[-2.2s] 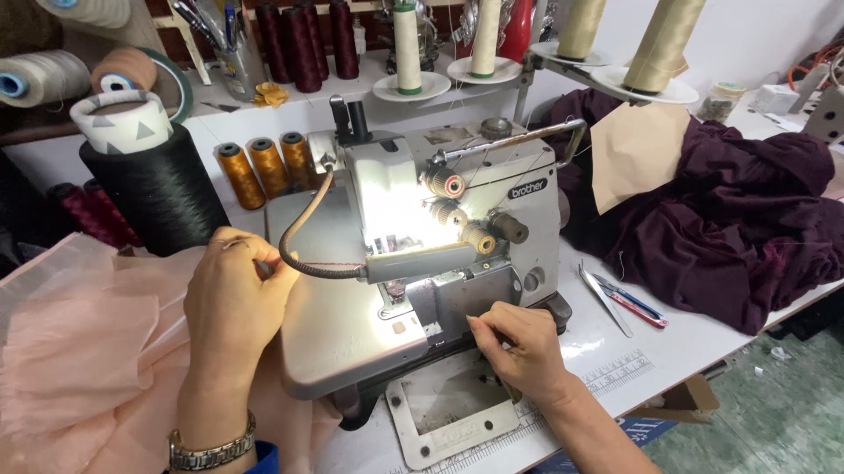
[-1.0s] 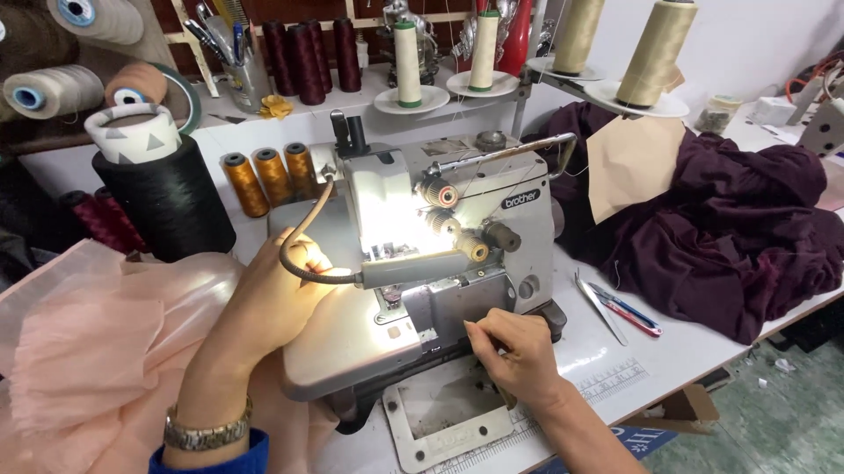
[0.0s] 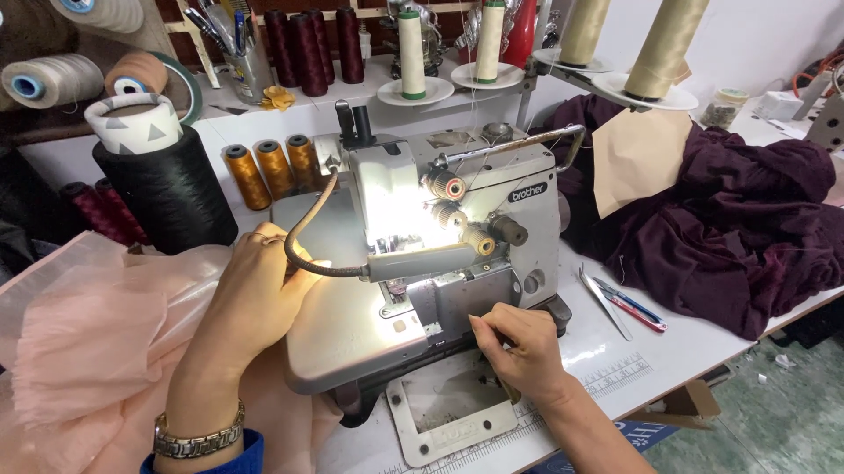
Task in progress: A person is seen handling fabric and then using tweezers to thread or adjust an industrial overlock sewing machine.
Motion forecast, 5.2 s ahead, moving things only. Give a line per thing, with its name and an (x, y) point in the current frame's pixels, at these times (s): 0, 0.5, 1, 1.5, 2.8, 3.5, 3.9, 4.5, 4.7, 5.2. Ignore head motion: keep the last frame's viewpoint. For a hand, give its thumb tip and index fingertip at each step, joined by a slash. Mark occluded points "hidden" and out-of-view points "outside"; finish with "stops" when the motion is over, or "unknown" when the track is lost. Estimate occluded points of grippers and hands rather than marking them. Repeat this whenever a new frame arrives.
maroon and white overlock thread chain: (320, 265) (317, 264) (307, 267) (297, 267) (342, 268) (330, 268) (321, 267) (308, 270) (300, 269) (321, 272)
left hand: (300, 265)/(304, 278) (296, 268)/(292, 283) (294, 267)/(287, 286) (289, 263)/(281, 285) (315, 272)/(306, 279) (306, 266)/(289, 285) (299, 268)/(288, 288) (294, 269)/(293, 284) (288, 263)/(292, 260) (307, 269)/(294, 288)

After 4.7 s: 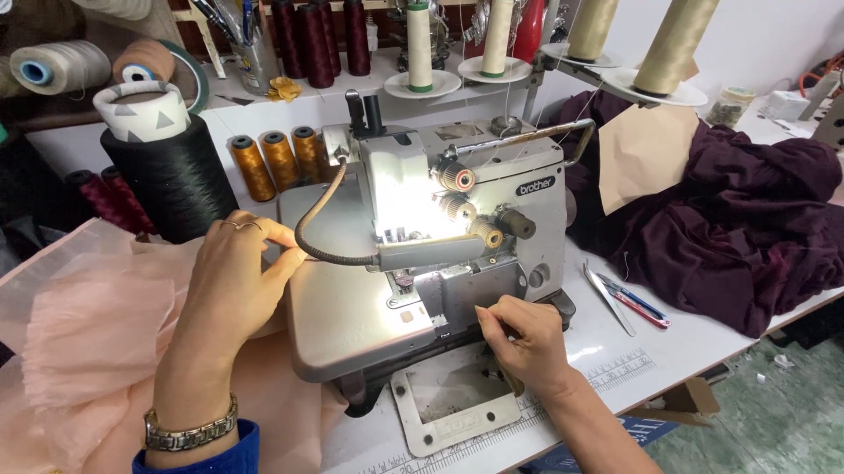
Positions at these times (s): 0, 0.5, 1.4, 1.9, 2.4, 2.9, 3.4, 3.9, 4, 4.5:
gray gooseneck lamp: (430, 252) (430, 252) (430, 252) (430, 252) (430, 252) (430, 252) (430, 252) (430, 241) (431, 223) (429, 208)
maroon and white overlock thread chain: (307, 259) (328, 262) (315, 264) (298, 262) (294, 263) (283, 265) (291, 262) stops
left hand: (295, 253)/(298, 250) (314, 259)/(301, 278) (304, 257)/(295, 276) (287, 257)/(274, 280) (283, 258)/(274, 277) (270, 259)/(258, 278) (334, 253)/(328, 230) (364, 262)/(348, 238) (365, 245)/(347, 231) (362, 232)/(345, 218)

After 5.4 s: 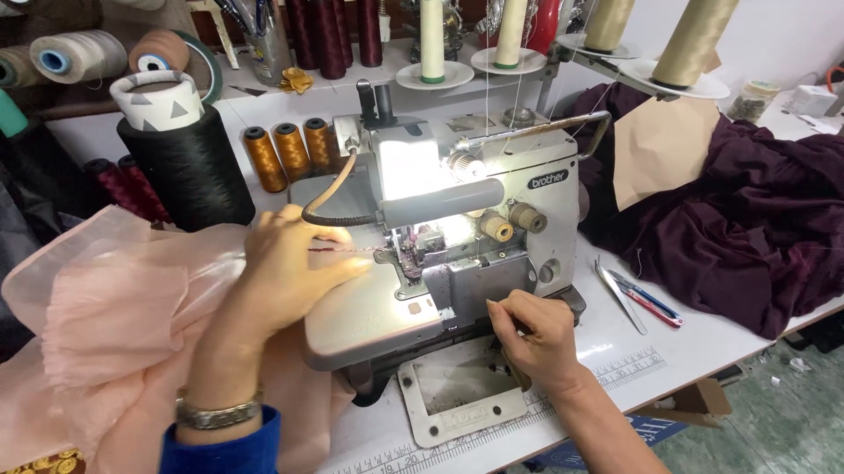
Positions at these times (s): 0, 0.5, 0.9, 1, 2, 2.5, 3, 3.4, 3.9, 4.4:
red and blue thread snips: (646, 299) (646, 299) (646, 299) (646, 299) (646, 299) (646, 299) (646, 299) (646, 299) (640, 292) (673, 272)
maroon and white overlock thread chain: (327, 249) (362, 252) (357, 253) (357, 252) (344, 252) (337, 253) (321, 252) (316, 251) (280, 289) (280, 289)
left hand: (355, 259)/(341, 251) (353, 252)/(341, 265) (346, 252)/(331, 266) (345, 251)/(330, 264) (333, 249)/(320, 264) (323, 249)/(311, 267) (308, 248)/(295, 263) (300, 245)/(288, 252) (298, 226)/(307, 222) (391, 249)/(347, 257)
right hand: (489, 300)/(493, 325) (489, 300)/(494, 326) (487, 300)/(492, 327) (486, 301)/(493, 326) (488, 300)/(494, 327) (487, 300)/(493, 327) (486, 299)/(491, 325) (555, 305)/(551, 322) (642, 308)/(636, 298) (692, 301)/(693, 288)

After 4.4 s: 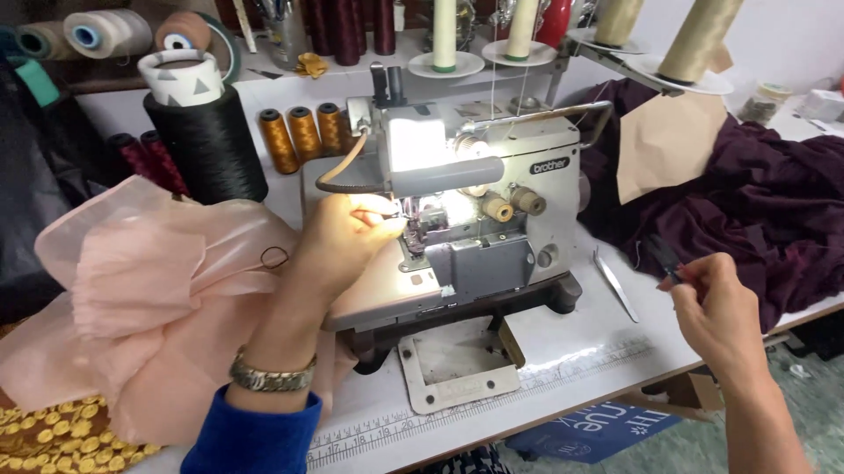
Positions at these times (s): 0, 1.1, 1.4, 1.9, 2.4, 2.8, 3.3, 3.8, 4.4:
red and blue thread snips: (669, 263) (433, 248) (420, 241) (433, 243) (427, 242) (476, 243) (506, 260) (561, 299) (549, 308)
white needle thread: (400, 212) (409, 212) (413, 212) (411, 214) (411, 211) (415, 219) (446, 258) (499, 310) (483, 306)
left hand: (398, 226)/(358, 229) (398, 221)/(362, 227) (401, 220)/(392, 241) (400, 222)/(390, 245) (400, 221)/(398, 235) (403, 230)/(399, 246) (481, 329)/(469, 334) (489, 328)/(505, 302) (485, 307)/(477, 306)
right hand: (684, 291)/(686, 279) (444, 257)/(458, 250) (450, 261)/(449, 255) (459, 265)/(457, 251) (454, 260)/(453, 250) (464, 260)/(472, 240) (451, 283)/(468, 299) (503, 330)/(509, 343) (530, 321)/(508, 303)

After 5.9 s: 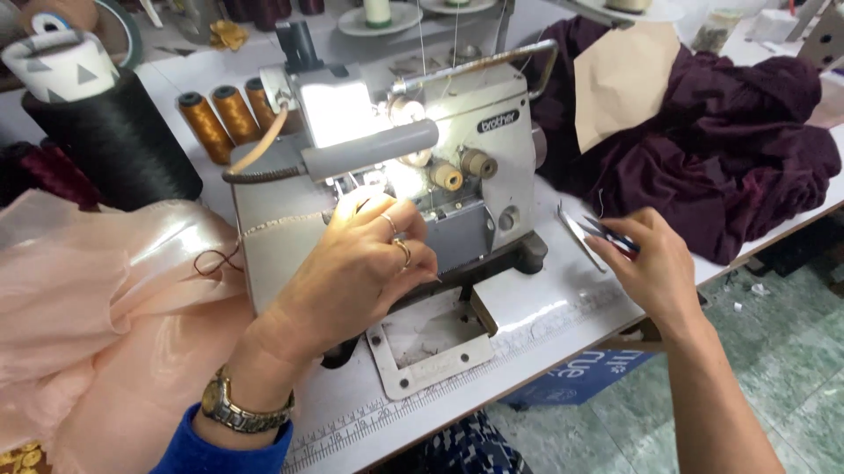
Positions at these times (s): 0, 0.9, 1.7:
red and blue thread snips: (611, 237) (616, 254) (616, 254)
white needle thread: (435, 275) (364, 222) (347, 227)
left hand: (433, 271)/(428, 273) (364, 235)/(364, 222) (346, 235)/(344, 241)
right hand: (588, 240)/(598, 225) (375, 252)/(354, 195) (358, 239)/(351, 233)

